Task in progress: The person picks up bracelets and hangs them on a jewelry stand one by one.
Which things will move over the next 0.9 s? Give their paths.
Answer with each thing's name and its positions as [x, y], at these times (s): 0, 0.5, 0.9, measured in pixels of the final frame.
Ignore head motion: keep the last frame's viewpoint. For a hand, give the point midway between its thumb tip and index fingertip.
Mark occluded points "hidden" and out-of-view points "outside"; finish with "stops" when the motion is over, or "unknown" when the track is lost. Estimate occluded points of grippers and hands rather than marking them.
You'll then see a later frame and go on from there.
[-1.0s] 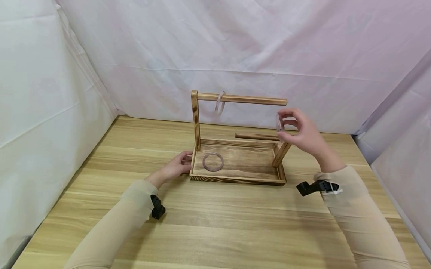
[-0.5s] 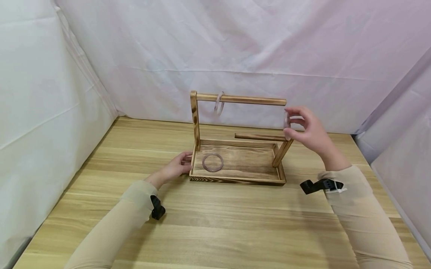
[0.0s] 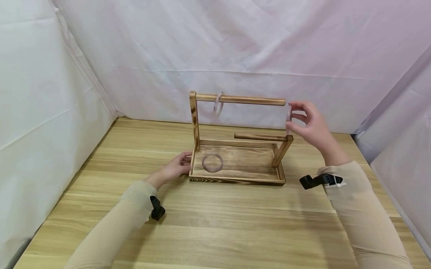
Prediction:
pale pink translucent bangle: [288, 118] [289, 113] [288, 109]
right hand: [288, 113] [290, 107] [288, 103]

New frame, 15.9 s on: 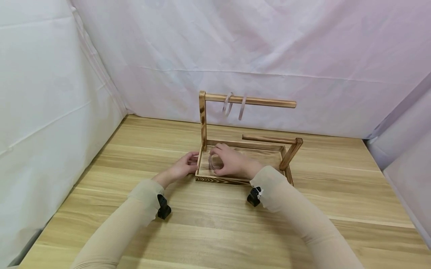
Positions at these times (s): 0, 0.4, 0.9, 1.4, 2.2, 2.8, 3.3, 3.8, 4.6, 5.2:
purple translucent bangle: [215, 162] [216, 161] [216, 160] [216, 158] [223, 153] [230, 150] [236, 147] [245, 144] [261, 137] [271, 132]
right hand: [212, 163] [212, 163] [211, 161] [210, 160] [217, 153] [225, 151] [232, 147] [242, 144] [259, 135] [270, 130]

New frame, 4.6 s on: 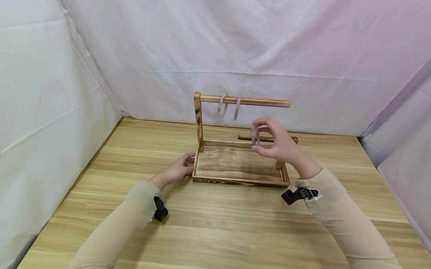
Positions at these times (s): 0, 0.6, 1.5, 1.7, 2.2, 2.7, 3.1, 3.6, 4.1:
purple translucent bangle: [256, 137] [266, 131] [283, 126] [286, 125] [292, 120] [292, 115] [292, 112] [289, 108] [287, 105]
right hand: [254, 135] [265, 129] [283, 125] [287, 123] [292, 117] [293, 110] [292, 107] [290, 104] [288, 99]

